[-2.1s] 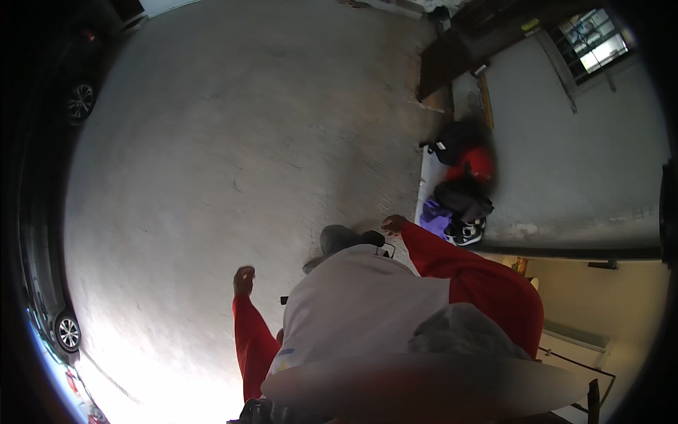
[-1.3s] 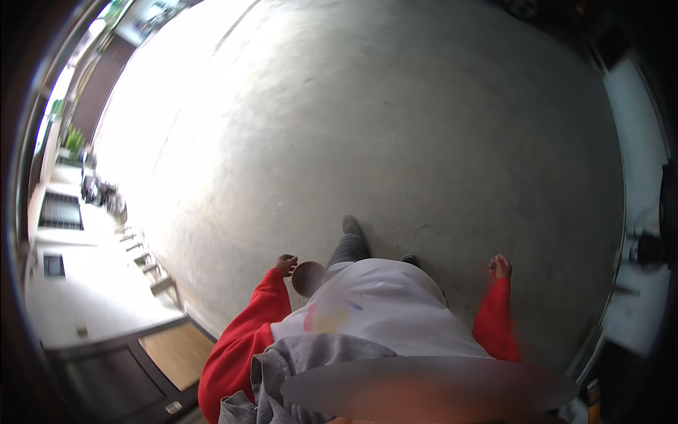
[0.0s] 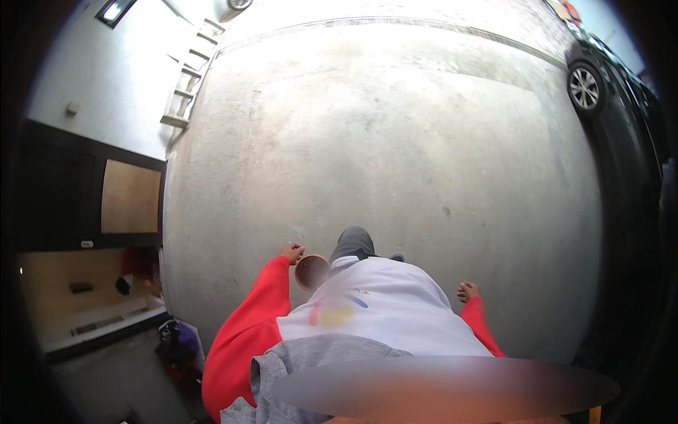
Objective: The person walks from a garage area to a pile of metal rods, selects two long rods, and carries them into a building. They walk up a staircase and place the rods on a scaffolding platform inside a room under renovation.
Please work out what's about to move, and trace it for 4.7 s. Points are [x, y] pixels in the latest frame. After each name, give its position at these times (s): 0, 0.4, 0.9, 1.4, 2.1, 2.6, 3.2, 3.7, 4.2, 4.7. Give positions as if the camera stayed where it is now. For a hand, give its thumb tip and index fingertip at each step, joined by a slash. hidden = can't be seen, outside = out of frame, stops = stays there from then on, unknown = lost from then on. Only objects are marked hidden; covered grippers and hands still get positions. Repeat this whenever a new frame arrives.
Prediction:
left hand: [306, 248]/[302, 248] [332, 178]/[328, 184] [367, 40]/[364, 44] [398, 36]/[396, 39] outside outside outside outside outside outside
right hand: [461, 284]/[462, 283] [483, 159]/[484, 161] [481, 120]/[482, 126] [497, 37]/[498, 41] [500, 25]/[501, 29] outside/[514, 1] [522, 8]/[522, 10] [552, 8]/[553, 10] [548, 6]/[548, 8] [560, 10]/[561, 11]

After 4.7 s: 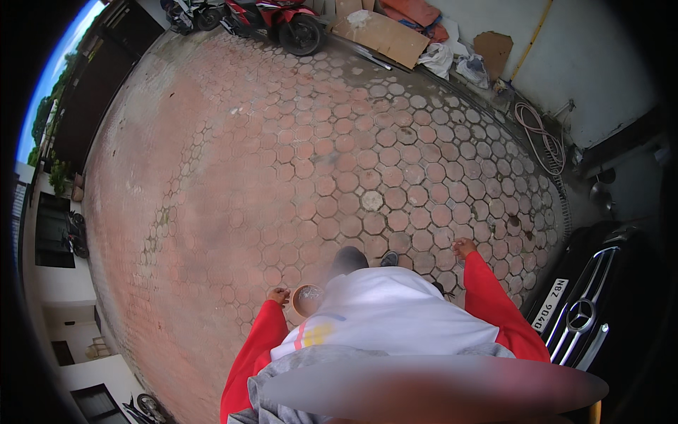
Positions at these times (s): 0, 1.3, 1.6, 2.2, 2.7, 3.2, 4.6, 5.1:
cardboard sheet with white stain: [381, 37] [381, 37] [381, 37] [381, 37] [376, 28] [405, 26] [426, 28] [424, 19]
left hand: [290, 289]/[288, 291] [363, 41]/[359, 44] [362, 26]/[360, 30] [362, 33]/[359, 32] [363, 34]/[360, 35] [366, 38]/[362, 40] [373, 39]/[367, 42] [373, 39]/[368, 42]
right hand: [454, 246]/[454, 242] [406, 33]/[407, 36] [401, 26]/[401, 29] [389, 26]/[391, 25] [396, 25]/[397, 25] [439, 20]/[441, 21] [452, 39]/[457, 34] [442, 34]/[452, 33]

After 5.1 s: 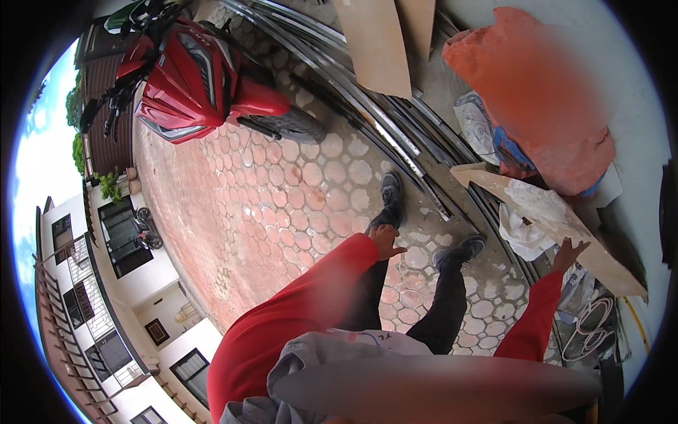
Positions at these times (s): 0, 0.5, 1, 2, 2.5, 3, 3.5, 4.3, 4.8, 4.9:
plain tan board: [374, 45] [374, 45] [374, 45] [392, 48] [387, 43] stops
long shiny metal channel: hidden hidden hidden [379, 69] [407, 86] [399, 85] [369, 66] [373, 73] [415, 57] [419, 57]
left hand: [404, 250]/[396, 234] [394, 230]/[390, 218] [403, 202]/[404, 193] [403, 188]/[407, 175] [393, 185]/[398, 175] [393, 186]/[398, 175] [405, 199]/[411, 188] [412, 209]/[418, 197] stops
right hand: [568, 237]/[589, 240] [469, 241]/[476, 227] [412, 66]/[426, 58] [409, 26]/[414, 16] [430, 113]/[435, 105] [427, 108]/[428, 101] [414, 98]/[416, 102] [433, 115]/[432, 120] [451, 96]/[458, 85] [450, 93]/[457, 81]

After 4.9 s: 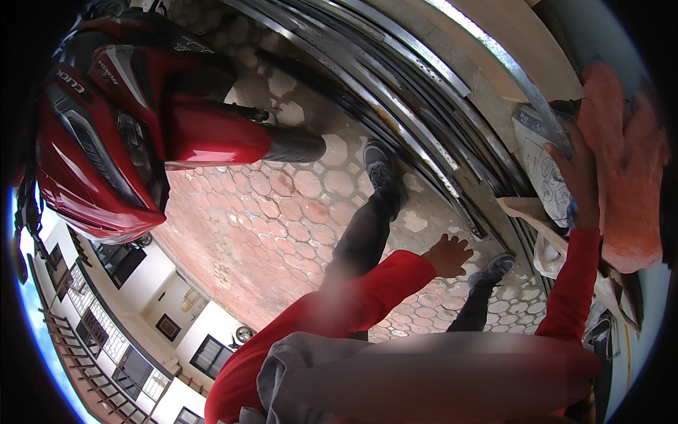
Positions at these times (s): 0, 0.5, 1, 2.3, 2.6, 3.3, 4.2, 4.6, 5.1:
long shiny metal channel: [498, 53] [508, 66] [483, 46] [474, 58] [491, 77] [527, 124] stops
long rust-stained metal channel: [373, 103] [373, 103] [373, 103] [373, 103] [373, 103] [373, 103] [376, 137] [366, 124] [366, 117]
right hand: [549, 144]/[560, 123] [546, 140]/[558, 121] [546, 141]/[557, 120] [524, 138]/[534, 119] [518, 131]/[527, 105] [467, 180]/[472, 170] [428, 201]/[429, 198] [434, 205]/[435, 201] [442, 197]/[442, 197]

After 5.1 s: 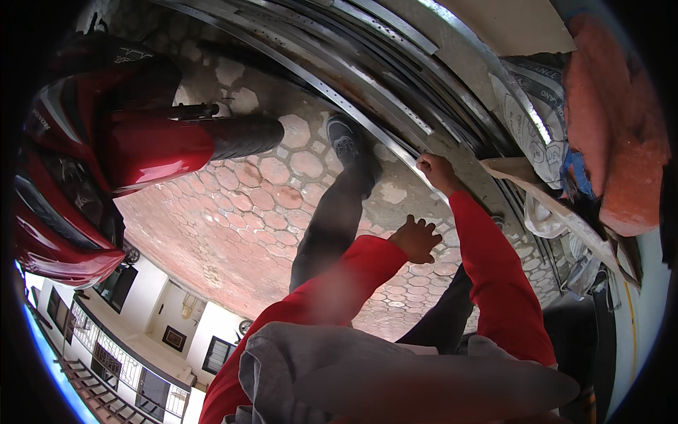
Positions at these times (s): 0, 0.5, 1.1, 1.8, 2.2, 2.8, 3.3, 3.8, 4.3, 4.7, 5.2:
left hand: [428, 261]/[434, 240] [429, 260]/[435, 238] [433, 257]/[439, 235] [436, 255]/[440, 232] [436, 253]/[439, 230] [430, 251]/[432, 228] [432, 248]/[440, 224] [440, 251]/[447, 229] [440, 253]/[447, 232] stops
right hand: [418, 166]/[419, 165] [469, 109]/[470, 103] [467, 128]/[467, 123] [477, 112]/[482, 104] [479, 104]/[480, 100] [479, 104]/[479, 101] [481, 150]/[492, 150] [502, 171]/[511, 164] [517, 197]/[522, 196] [507, 152]/[514, 148] [518, 183]/[524, 180]

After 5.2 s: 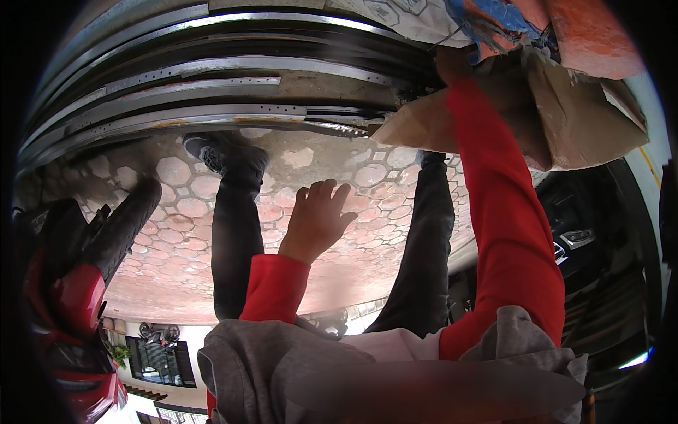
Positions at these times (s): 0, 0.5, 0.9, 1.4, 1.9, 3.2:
cardboard sheet with white stain: [519, 114] [519, 114] [519, 114] [519, 114] [519, 114] [565, 109]
crumpled black item: [422, 76] [454, 82] [445, 77] [485, 76] [608, 86] hidden
left hand: [351, 214]/[346, 188] [350, 213]/[344, 186] [351, 211]/[346, 184] [360, 205]/[354, 181] [370, 202]/[364, 179] [375, 200]/[368, 179]
right hand: [434, 64]/[440, 57] [473, 86]/[475, 80] [466, 69]/[463, 57] [490, 67]/[489, 60] [601, 78]/[615, 82] [614, 90]/[614, 78]

